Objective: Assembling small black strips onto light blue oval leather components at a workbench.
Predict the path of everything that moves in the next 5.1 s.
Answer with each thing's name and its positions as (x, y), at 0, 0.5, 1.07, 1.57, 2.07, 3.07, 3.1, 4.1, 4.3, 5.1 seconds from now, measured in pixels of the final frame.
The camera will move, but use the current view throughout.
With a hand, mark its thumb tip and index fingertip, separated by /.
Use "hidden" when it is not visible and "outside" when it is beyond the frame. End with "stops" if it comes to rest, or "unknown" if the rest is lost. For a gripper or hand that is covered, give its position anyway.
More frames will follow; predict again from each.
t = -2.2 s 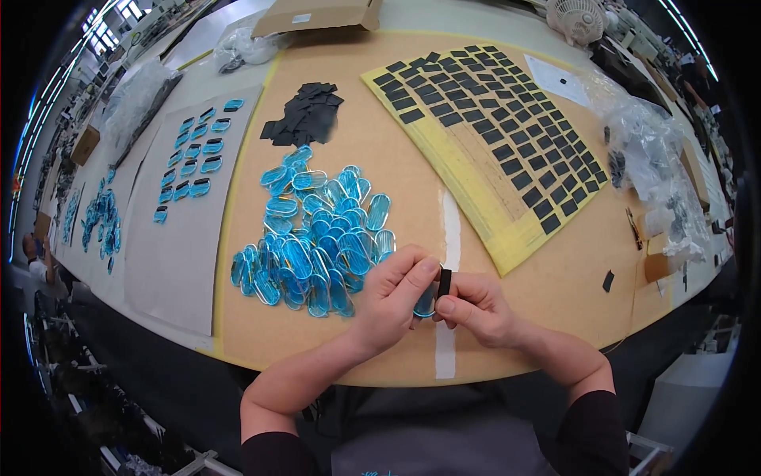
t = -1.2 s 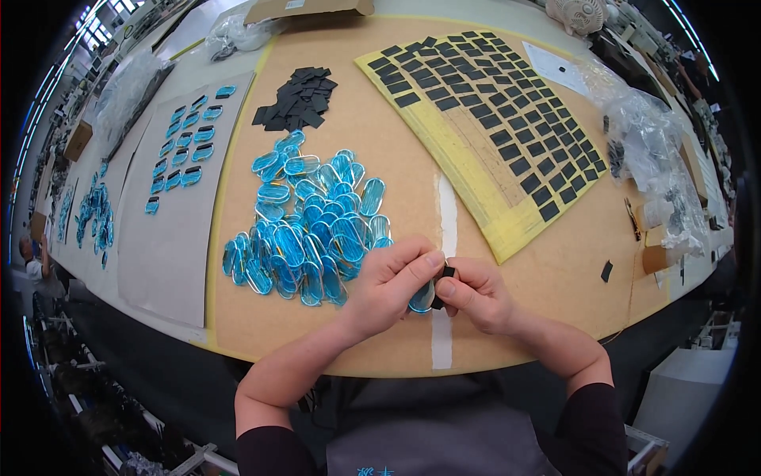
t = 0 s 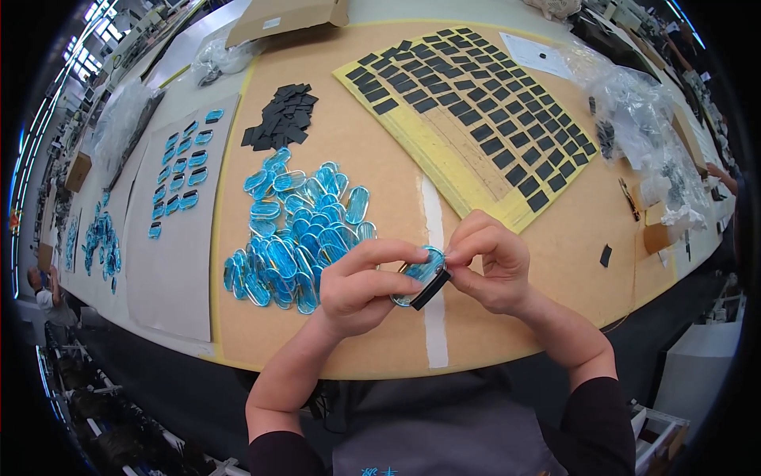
blue oval buckle with folded black strip: (422, 280) (416, 270) (411, 282) (412, 294) (410, 292) (417, 281) (412, 277) (169, 230) (177, 221) (170, 225)
left hand: (409, 282)/(417, 282) (416, 280)/(416, 266) (411, 248)/(416, 264) (411, 255)/(414, 273) (406, 251)/(412, 270) (404, 237)/(411, 255) (398, 236)/(404, 254) (175, 237)/(170, 237) (184, 230)/(179, 228) (324, 195)/(322, 183)
right hand: (446, 269)/(452, 260) (441, 276)/(450, 262) (428, 272)/(436, 283) (424, 286)/(438, 296) (422, 282)/(435, 296) (439, 279)/(445, 281) (440, 276)/(445, 280) (425, 276)/(431, 282) (427, 277)/(435, 284) (370, 207)/(359, 177)

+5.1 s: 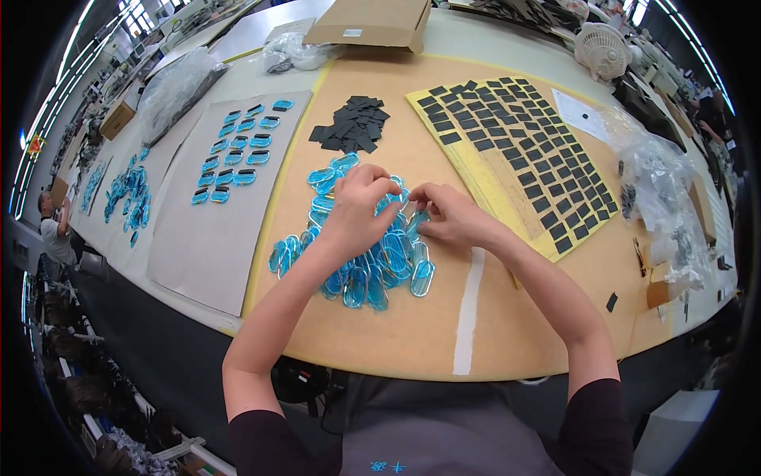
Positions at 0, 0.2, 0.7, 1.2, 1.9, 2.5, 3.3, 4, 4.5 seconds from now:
blue oval buckle with metal rim: (417, 221) (421, 231) (467, 220) (470, 242) (473, 245) (467, 247) (463, 256) (444, 237) (436, 244)
small black rectangular strip: (449, 138) (449, 138) (449, 138) (449, 138) (449, 138) (449, 138) (449, 138) (447, 149) (478, 226)
left hand: (392, 202)/(392, 191) (411, 219)/(410, 207) (458, 230)/(457, 225) (454, 238)/(460, 240) (455, 244)/(459, 243) (453, 239)/(459, 238) (460, 257)/(466, 252) (450, 236)/(448, 236) (442, 243)/(441, 234)
right hand: (425, 222)/(419, 193) (434, 235)/(431, 216) (476, 231)/(470, 220) (481, 242)/(471, 237) (478, 251)/(478, 237) (477, 258)/(479, 243) (479, 238)/(480, 241) (454, 152)/(458, 144) (487, 231)/(491, 234)

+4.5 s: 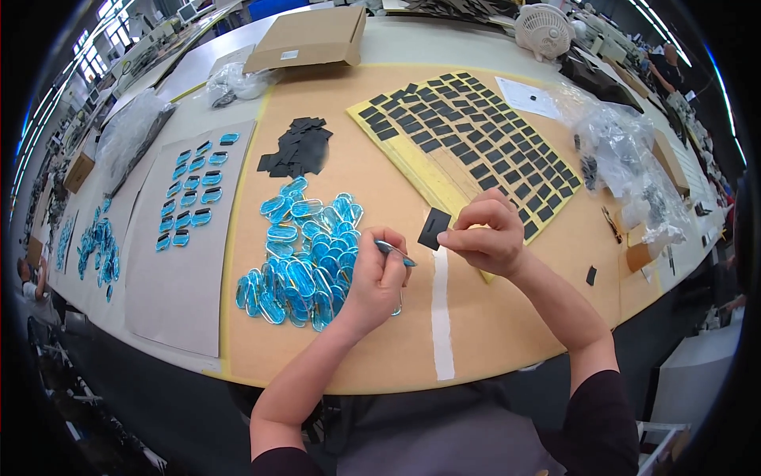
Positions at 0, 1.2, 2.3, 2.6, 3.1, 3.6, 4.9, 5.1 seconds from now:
blue oval buckle with metal rim: (396, 253) (428, 277) (427, 280) (426, 278) (427, 280) (424, 265) stops
small black rectangular strip: (434, 228) (442, 270) (441, 280) (439, 277) (439, 281) (439, 261) (460, 286) (463, 287)
left hand: (402, 251)/(400, 243) (431, 278)/(437, 240) (423, 281)/(439, 237) (423, 279)/(434, 235) (420, 279)/(429, 235) (424, 271)/(421, 250) (410, 261)/(422, 253) (411, 270)/(421, 260)
right hand: (445, 232)/(448, 235) (443, 273)/(450, 271) (441, 290)/(438, 288) (437, 284)/(432, 280) (438, 284)/(431, 282) (441, 258)/(437, 262) (442, 269)/(439, 275) (442, 273)/(441, 280)

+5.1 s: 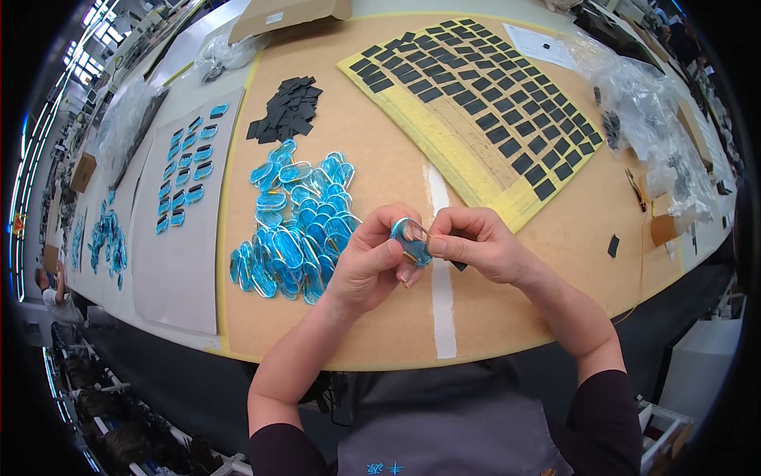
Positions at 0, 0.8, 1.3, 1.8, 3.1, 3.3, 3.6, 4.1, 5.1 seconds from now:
blue oval buckle with metal rim: (413, 240) (407, 232) (407, 244) (414, 244) (428, 249) stops
small black rectangular strip: (459, 263) (444, 241) (434, 221) (428, 243) (431, 249) (434, 251) (439, 253) (439, 247) (422, 243)
left hand: (393, 244)/(408, 231) (382, 234)/(398, 221) (393, 227)/(404, 225) (403, 225)/(412, 222) (412, 234)/(418, 230) (417, 238)/(422, 232) (418, 241)/(424, 235) (418, 241)/(421, 235) (420, 266)/(405, 255)
right hand: (435, 245)/(436, 252) (445, 237)/(427, 226) (443, 220)/(440, 212) (435, 236)/(434, 235) (444, 238)/(432, 242) (448, 236)/(433, 244) (451, 237)/(437, 247) (451, 235)/(436, 241) (455, 252)/(454, 227)

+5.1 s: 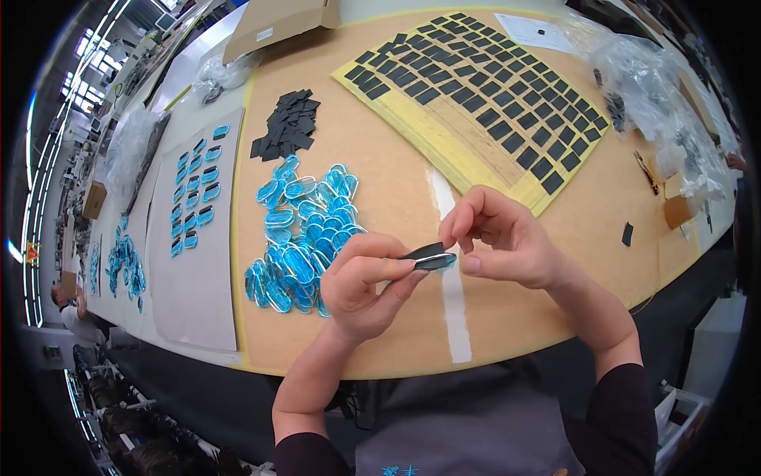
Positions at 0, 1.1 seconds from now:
right hand: (459, 260)/(457, 234) (442, 264)/(434, 249)

